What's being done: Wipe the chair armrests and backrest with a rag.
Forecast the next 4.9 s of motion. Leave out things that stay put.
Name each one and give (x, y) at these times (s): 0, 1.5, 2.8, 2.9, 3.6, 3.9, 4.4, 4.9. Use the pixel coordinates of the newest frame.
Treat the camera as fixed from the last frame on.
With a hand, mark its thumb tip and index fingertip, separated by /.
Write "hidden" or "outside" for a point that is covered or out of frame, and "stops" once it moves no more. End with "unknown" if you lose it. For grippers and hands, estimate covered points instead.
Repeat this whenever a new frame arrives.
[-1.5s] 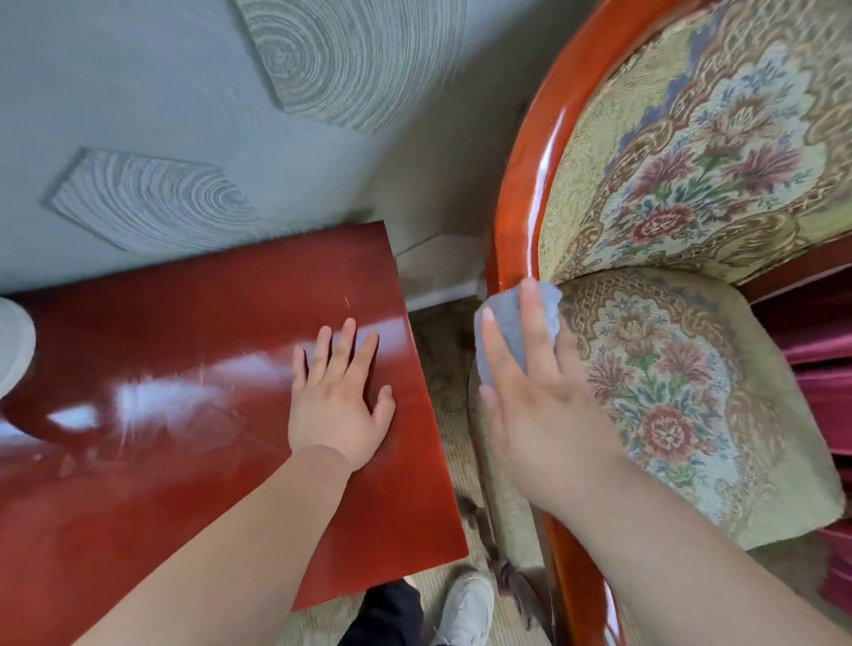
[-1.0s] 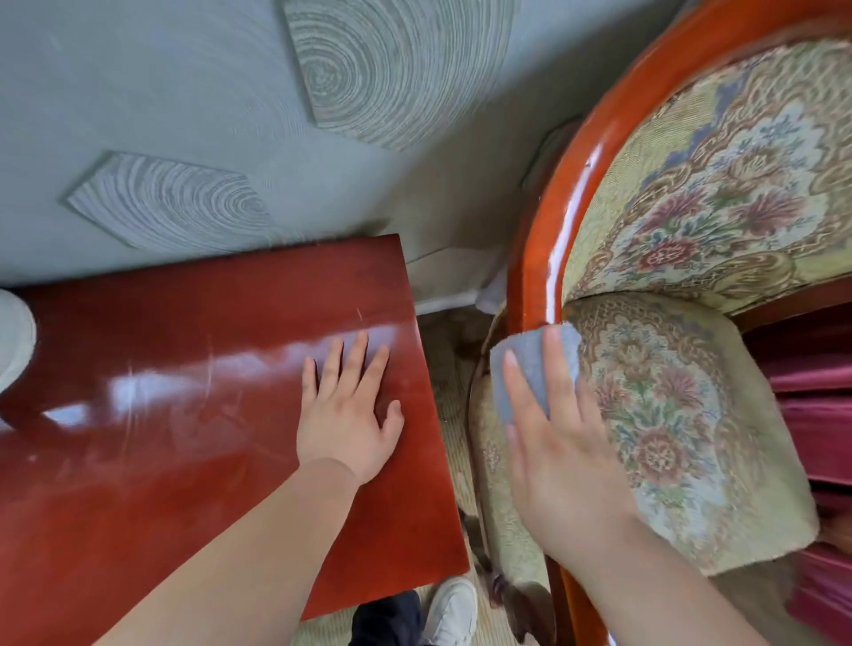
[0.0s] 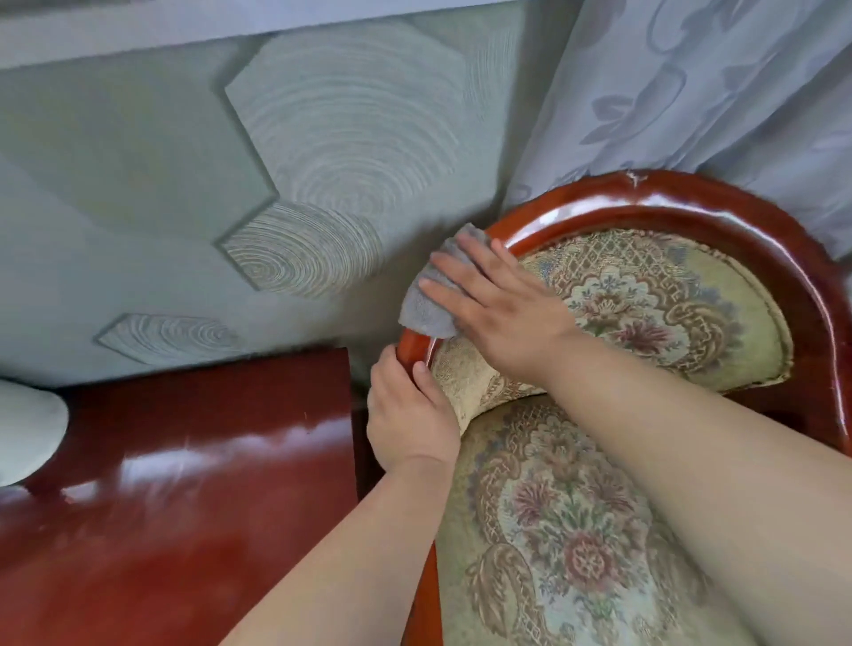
small gray rag: (446, 284) (493, 250) (642, 198) (642, 199) (740, 230) (773, 247) (804, 304) (814, 303)
left hand: (418, 368)/(398, 351) (413, 372)/(385, 354) (556, 224)/(519, 201) (556, 223)/(517, 200) (555, 222)/(520, 196) (561, 232)/(524, 189) (780, 259)/(779, 192) (787, 287)/(781, 231)
right hand: (465, 310)/(434, 272) (465, 281)/(453, 240) (607, 218)/(625, 153) (623, 224)/(642, 158) (726, 249)/(770, 190) (745, 258)/(803, 203) (781, 339)/(837, 282) (786, 336)/outside

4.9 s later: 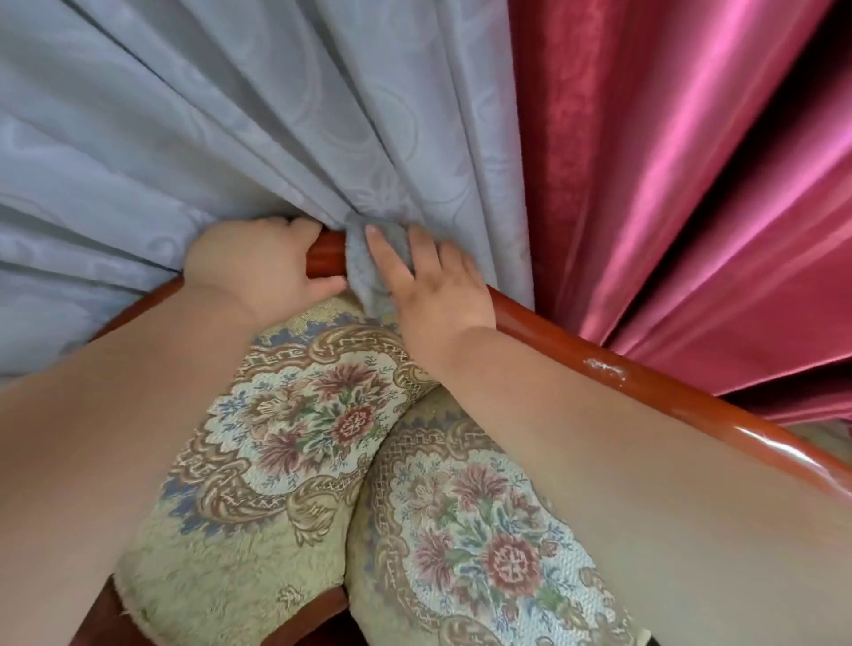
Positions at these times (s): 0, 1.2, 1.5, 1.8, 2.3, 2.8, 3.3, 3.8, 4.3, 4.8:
small gray rag: (386, 264) (469, 297) (594, 363) (643, 387) (727, 431) (775, 458) (695, 410) (598, 352) (729, 425) (552, 349)
left hand: (353, 274)/(310, 229) (351, 274)/(306, 236) (391, 295)/(375, 229) (581, 378)/(549, 332) (583, 379)/(542, 323) (580, 374)/(531, 324) (587, 380)/(539, 325) (574, 364)/(537, 326) (592, 371)/(546, 319) (344, 516)/(327, 457)
right hand: (404, 301)/(382, 220) (454, 312)/(463, 245) (593, 392)/(588, 318) (615, 393)/(633, 330) (761, 478)/(775, 419) (737, 477)/(792, 424) (673, 431)/(710, 383) (586, 359)/(618, 353) (699, 453)/(763, 396) (581, 382)/(565, 344)

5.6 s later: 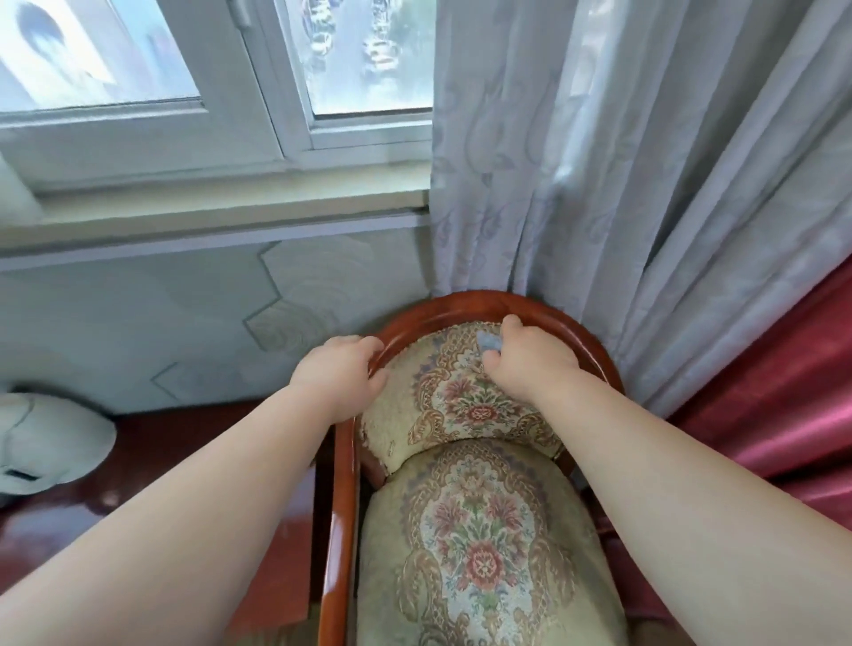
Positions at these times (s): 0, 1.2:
small gray rag: (491, 344) (247, 402)
left hand: (387, 369)/(379, 345) (185, 418)/(191, 402)
right hand: (493, 344)/(508, 328) (243, 400)/(258, 392)

